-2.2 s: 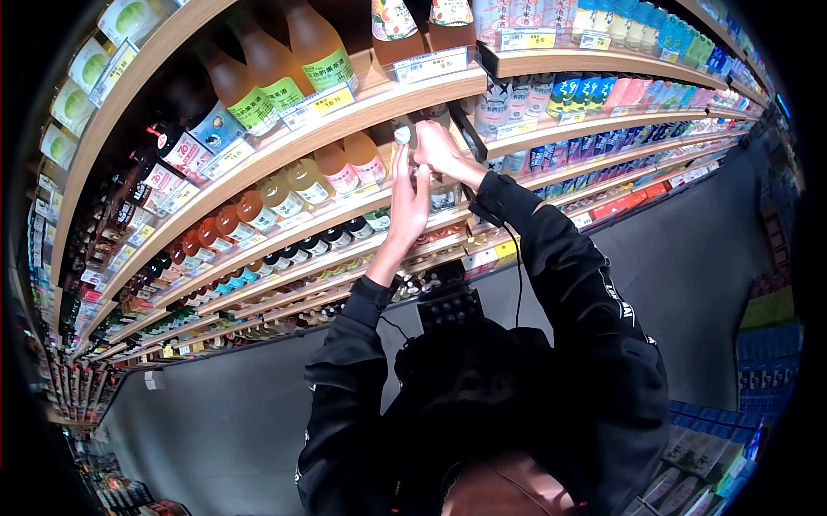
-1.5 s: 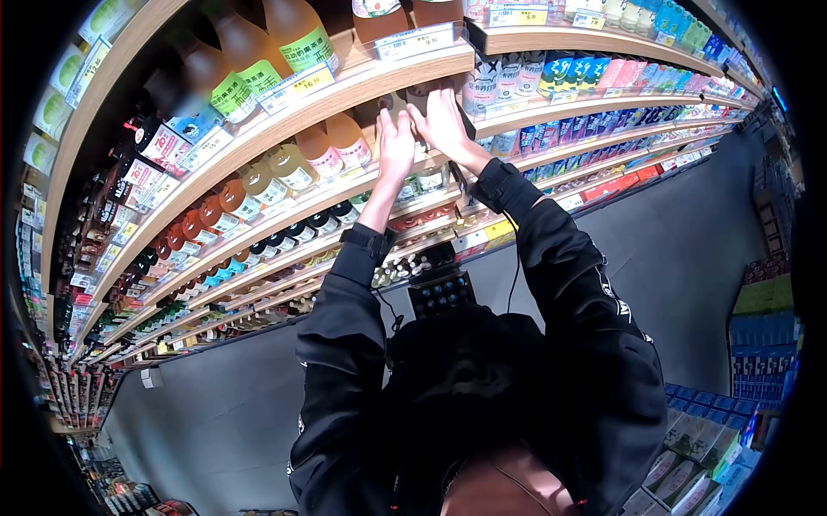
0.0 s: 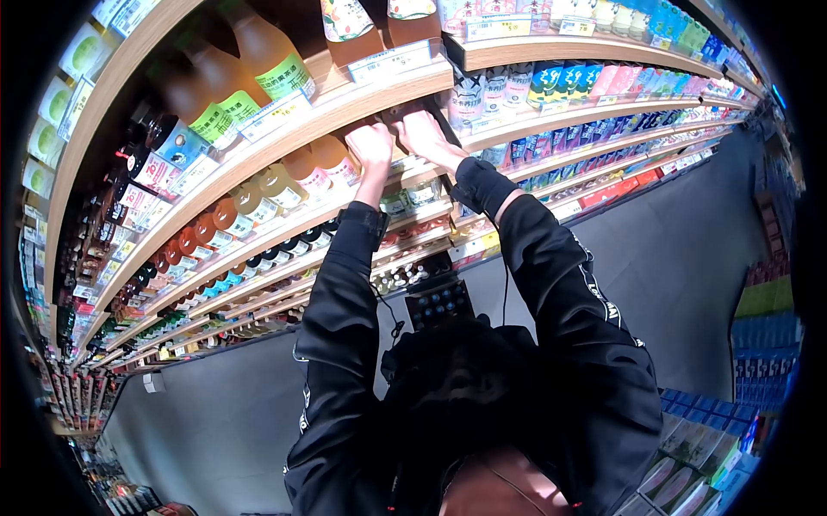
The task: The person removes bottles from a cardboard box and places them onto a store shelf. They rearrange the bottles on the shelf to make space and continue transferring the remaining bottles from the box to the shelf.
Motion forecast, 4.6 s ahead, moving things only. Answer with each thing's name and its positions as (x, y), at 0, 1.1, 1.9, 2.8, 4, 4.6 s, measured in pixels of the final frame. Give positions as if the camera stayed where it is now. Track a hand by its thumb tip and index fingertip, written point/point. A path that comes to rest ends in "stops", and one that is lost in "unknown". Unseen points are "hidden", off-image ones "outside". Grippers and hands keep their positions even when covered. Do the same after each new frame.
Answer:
pale drink bottle with blue cap: hidden hidden hidden hidden (428, 323) (434, 303)
left hand: (376, 116)/(372, 116) (374, 118)/(370, 122) (384, 116)/(376, 117) (428, 373)/(426, 375) (453, 384)/(435, 380) (429, 322)/(410, 290)
right hand: (402, 136)/(408, 124) (416, 121)/(423, 102) (413, 116)/(423, 94) (466, 319)/(463, 315) (419, 325)/(419, 320) (412, 280)/(416, 287)

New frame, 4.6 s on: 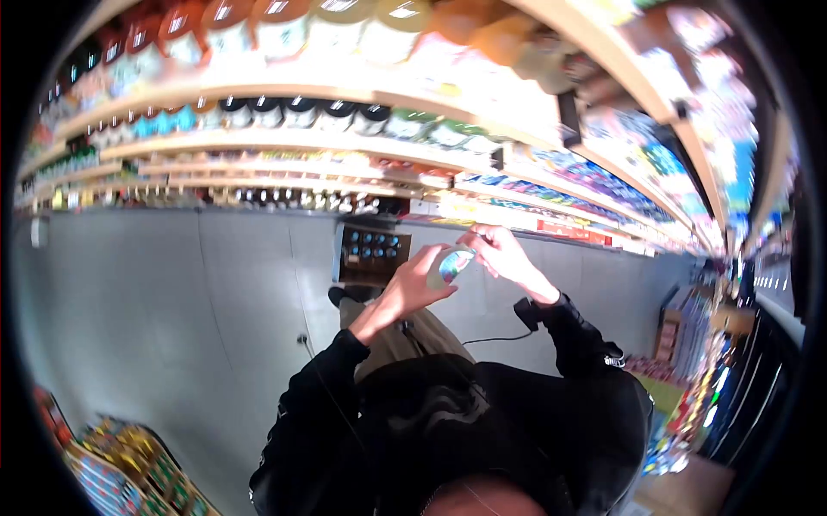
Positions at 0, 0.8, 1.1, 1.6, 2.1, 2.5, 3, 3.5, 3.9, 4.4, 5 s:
pale drink bottle with blue cap: (450, 266) (587, 164) (579, 106) (532, 77) (513, 63) (514, 60) (521, 62) stops
pale drink bottle with blue cap: hidden hidden hidden hidden hidden hidden hidden hidden hidden (355, 254) (367, 275)
left hand: (455, 289)/(445, 242) (590, 190)/(571, 154) (574, 147)/(549, 96) (559, 153)/(556, 118) (553, 185)/(558, 160) (548, 201)/(554, 184) (392, 276)/(383, 272) (419, 337)/(394, 335) (414, 339)/(383, 330) (383, 328)/(364, 321) (372, 277)/(363, 272)
right hand: (468, 236)/(463, 244) (624, 132)/(601, 141) (622, 90)/(600, 93) (548, 50)/(543, 41) (515, 51)/(526, 38) (517, 65)/(531, 51) (475, 248)/(467, 234) (424, 283)/(419, 275) (369, 265)/(369, 252) (343, 249)/(344, 247) (360, 247)/(361, 245)

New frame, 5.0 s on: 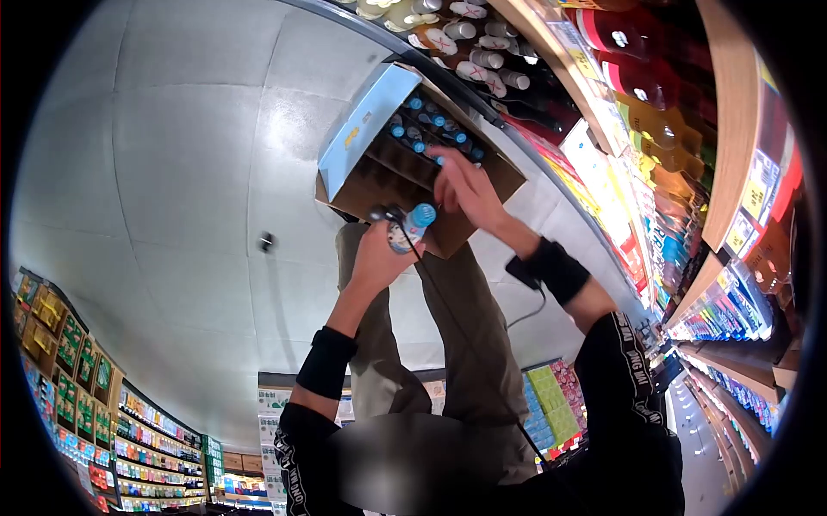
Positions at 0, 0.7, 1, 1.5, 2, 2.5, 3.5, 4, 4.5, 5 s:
pale drink bottle with blue cap: (407, 231) (372, 280) outside hidden hidden hidden hidden hidden hidden hidden
pale drink bottle with blue cap: (439, 161) (435, 179) (601, 515) hidden hidden hidden hidden hidden hidden hidden
left hand: (417, 244)/(400, 217) (393, 292)/(371, 254) outside/(528, 504) unknown
right hand: (436, 171)/(432, 158) (458, 189)/(471, 175) (640, 514)/(656, 491) unknown

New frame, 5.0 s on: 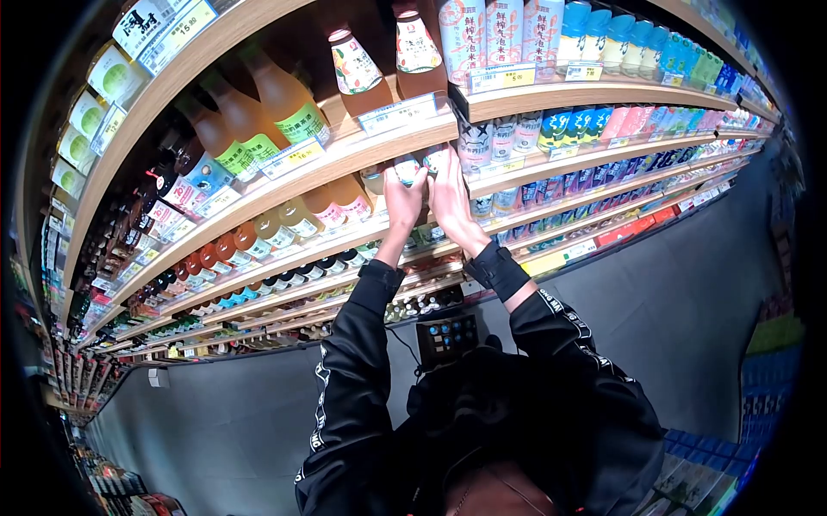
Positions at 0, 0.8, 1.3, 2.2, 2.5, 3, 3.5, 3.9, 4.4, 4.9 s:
pale drink bottle with blue cap: hidden hidden hidden hidden (452, 338) (433, 355) (428, 309) (400, 222) (377, 199) (378, 185)
left hand: (425, 165)/(405, 164) (418, 176)/(397, 167) (427, 299)/(420, 287) (473, 403)/(452, 411) (465, 404)/(443, 410) (444, 368)/(421, 347) (445, 323)/(422, 299) (420, 249)/(378, 220) (398, 218)/(360, 195) (387, 209)/(363, 189)
right hand: (433, 173)/(450, 141) (438, 203)/(433, 175) (449, 292)/(435, 277) (445, 346)/(454, 339) (443, 342)/(450, 337) (442, 344)/(433, 343) (422, 326)/(431, 292) (388, 218)/(408, 186) (366, 196)/(375, 172) (367, 184)/(376, 161)

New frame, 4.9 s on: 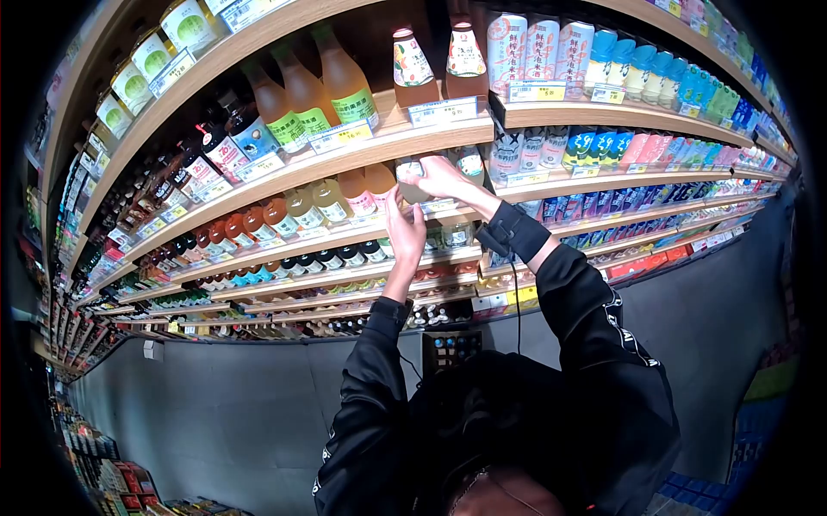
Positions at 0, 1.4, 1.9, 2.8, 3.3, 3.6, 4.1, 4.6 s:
left hand: (418, 202)/(399, 181) (408, 216)/(407, 198) (417, 210)/(409, 194) (415, 163)/(401, 173) (418, 170)/(402, 172) (417, 164)/(403, 171) (418, 170)/(401, 165) (444, 186)/(433, 156)
right hand: (403, 176)/(413, 158) (402, 160)/(402, 148) (412, 162)/(413, 154) (442, 155)/(450, 156) (468, 155)/(472, 152) (470, 154)/(474, 155) (464, 155)/(474, 153) (483, 206)/(475, 186)

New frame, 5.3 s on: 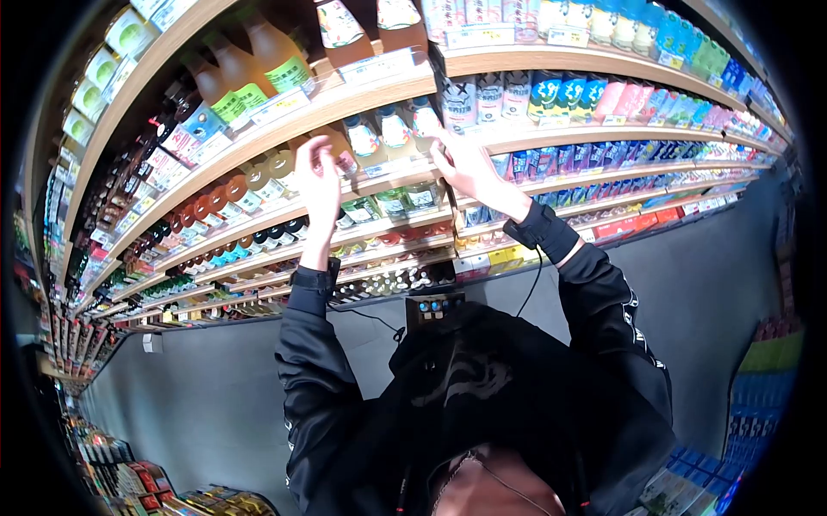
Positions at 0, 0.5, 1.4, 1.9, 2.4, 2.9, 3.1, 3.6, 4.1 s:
left hand: (327, 148)/(325, 135) (470, 243)/(459, 209) (391, 414)/(396, 415) (354, 427)/(350, 423) (355, 419)/(359, 418) (358, 423)/(362, 423) (361, 423)/(364, 423) (357, 405)/(362, 403) (381, 446)/(384, 449)
right hand: (437, 148)/(430, 131) (451, 195)/(428, 194) (453, 350)/(435, 330) (417, 373)/(429, 351) (484, 424)/(486, 424) (474, 402)/(474, 401) (481, 393)/(480, 394) (462, 349)/(463, 345) (447, 351)/(447, 345)

